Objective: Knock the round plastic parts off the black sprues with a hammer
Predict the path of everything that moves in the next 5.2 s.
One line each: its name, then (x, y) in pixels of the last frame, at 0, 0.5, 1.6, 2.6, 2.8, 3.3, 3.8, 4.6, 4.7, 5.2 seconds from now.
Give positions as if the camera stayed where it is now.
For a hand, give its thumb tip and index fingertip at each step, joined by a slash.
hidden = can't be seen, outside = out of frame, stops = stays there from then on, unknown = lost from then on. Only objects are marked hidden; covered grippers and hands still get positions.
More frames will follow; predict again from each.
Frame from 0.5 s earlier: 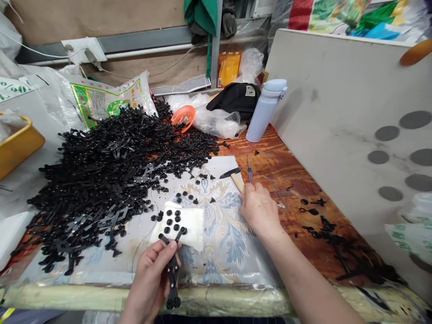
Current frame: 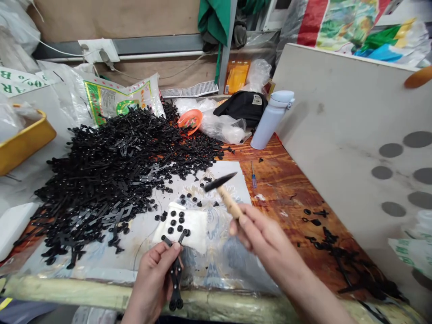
wooden-handled hammer: (242, 221) (222, 249) (236, 243) (242, 238) (229, 237) (212, 241) (239, 222) (246, 235) stops
black plastic sprue: (176, 268) (176, 270) (168, 253) (174, 245) (176, 245) (170, 246) (168, 249) (165, 284) (157, 292) (166, 282)
left hand: (181, 242)/(178, 259) (180, 242)/(175, 264) (180, 240)/(169, 258) (185, 237)/(168, 254) (183, 239)/(171, 255) (181, 240)/(167, 253) (181, 233)/(170, 250) unknown
right hand: (239, 217)/(225, 221) (221, 246)/(204, 224) (227, 239)/(213, 223) (229, 237)/(213, 215) (219, 241)/(203, 212) (208, 239)/(191, 221) (229, 213)/(220, 199) (170, 278)/(183, 277) (159, 295)/(171, 289) (194, 246)/(196, 240)

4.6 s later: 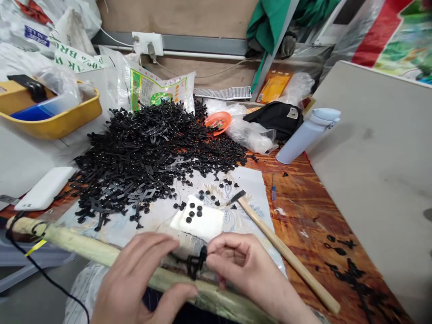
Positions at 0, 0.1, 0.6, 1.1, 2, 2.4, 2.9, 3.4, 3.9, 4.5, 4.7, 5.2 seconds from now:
wooden-handled hammer: (275, 240) (275, 240) (275, 240) (268, 234) (271, 225) (229, 235) (219, 241) (226, 227) (229, 232) (221, 226) (220, 229) (242, 228)
black plastic sprue: (195, 263) (186, 268) (188, 263) (180, 239) (182, 239) (183, 240) (181, 242) (179, 243) (190, 247) (181, 235) (181, 235) (186, 233)
right hand: (204, 258)/(209, 262) (196, 269)/(199, 269) (218, 237)/(216, 234) (251, 216)/(251, 212) (259, 214)/(255, 210) (220, 234)/(207, 209) (218, 235)/(202, 213) (209, 220)/(203, 208) (200, 229)/(205, 227) (204, 218)/(199, 221) (203, 223)/(199, 225) (226, 214)/(226, 227)

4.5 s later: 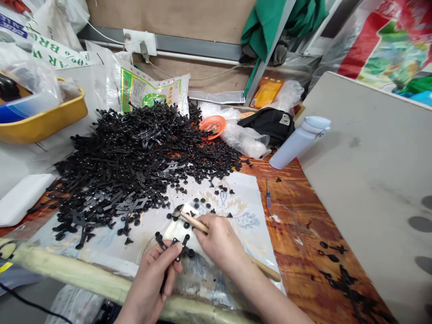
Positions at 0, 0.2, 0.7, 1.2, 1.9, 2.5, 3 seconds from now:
wooden-handled hammer: (218, 239) (216, 243) (239, 242) (239, 242) (238, 243) (238, 262) (231, 255)
left hand: (181, 240)/(176, 261) (181, 239)/(177, 264) (188, 235)/(183, 259) (189, 235)/(182, 257) (191, 237)/(182, 252) stops
right hand: (199, 229)/(194, 233) (198, 235)/(194, 237) (223, 225)/(223, 239) (223, 226)/(222, 239) (223, 229)/(217, 237) (225, 252)/(210, 227) (220, 250)/(205, 228)

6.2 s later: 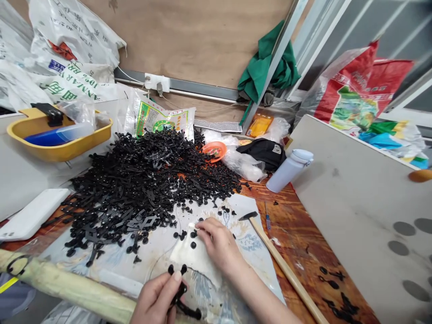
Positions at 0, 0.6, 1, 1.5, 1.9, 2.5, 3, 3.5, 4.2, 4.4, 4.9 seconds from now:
wooden-handled hammer: (278, 260) (278, 260) (278, 260) (281, 259) (281, 259) (275, 259) (272, 257) (272, 258) (273, 258) (272, 267) (255, 279)
black plastic sprue: (180, 293) (182, 286) (186, 289) (190, 283) (201, 278) (208, 276) (210, 276) (211, 277) (210, 278) (210, 277) (208, 282)
left hand: (183, 269)/(185, 292) (187, 264)/(182, 287) (189, 268)/(181, 290) (192, 263)/(185, 284) (203, 258)/(197, 277) (212, 256)/(206, 275) (213, 256)/(206, 274) (215, 258)/(207, 275) (212, 257)/(206, 275) stops
right hand: (202, 230)/(194, 230) (219, 252)/(211, 254) (210, 229)/(207, 234) (249, 234)/(252, 226) (261, 233)/(265, 231) (255, 238)/(249, 241) (253, 239)/(247, 242) (252, 239)/(247, 241) (251, 241)/(245, 242) (245, 256)/(232, 241) (246, 275)/(227, 250)

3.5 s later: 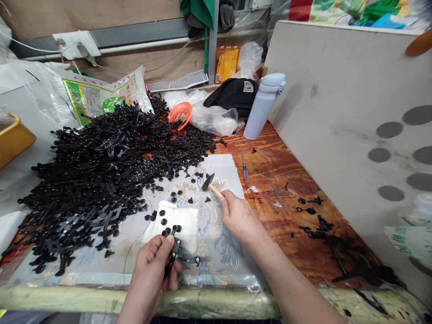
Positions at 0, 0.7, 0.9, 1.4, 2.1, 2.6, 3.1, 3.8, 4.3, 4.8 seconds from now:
wooden-handled hammer: (236, 214) (232, 216) (213, 234) (201, 249) (193, 247) (195, 237) (194, 231) (197, 231) (196, 232) (200, 246)
right hand: (223, 199)/(221, 202) (218, 203)/(215, 204) (203, 223)/(191, 212) (207, 241)/(186, 222) (202, 237)/(182, 218) (203, 232)/(183, 214) (184, 234)/(181, 230) (184, 233)/(180, 230) (182, 233)/(178, 225) (202, 239)/(183, 218)

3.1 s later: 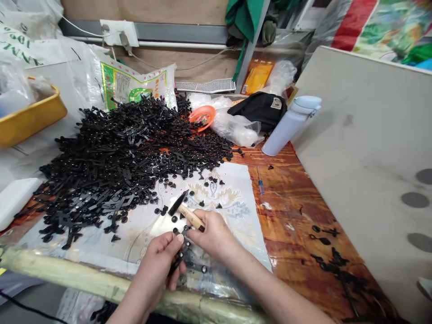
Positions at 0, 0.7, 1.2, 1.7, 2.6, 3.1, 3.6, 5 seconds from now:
wooden-handled hammer: (209, 234) (210, 235) (212, 235) (233, 250) (230, 241) (206, 246) (209, 244) (218, 236)
black plastic sprue: (182, 254) (185, 250) (182, 251) (186, 254) (183, 252) (180, 280) (169, 275) (158, 247)
left hand: (186, 232)/(180, 249) (187, 231)/(187, 246) (184, 231)/(185, 247) (187, 236)/(182, 254) (187, 232)/(180, 250) (188, 264)/(177, 286) (162, 311)/(173, 269) (169, 230)/(163, 251)
right hand: (193, 234)/(190, 230) (193, 233)/(189, 229) (193, 232)/(189, 224) (219, 244)/(203, 218) (218, 228)/(207, 221) (175, 250)/(180, 244) (179, 248)/(186, 234) (199, 229)/(202, 234)

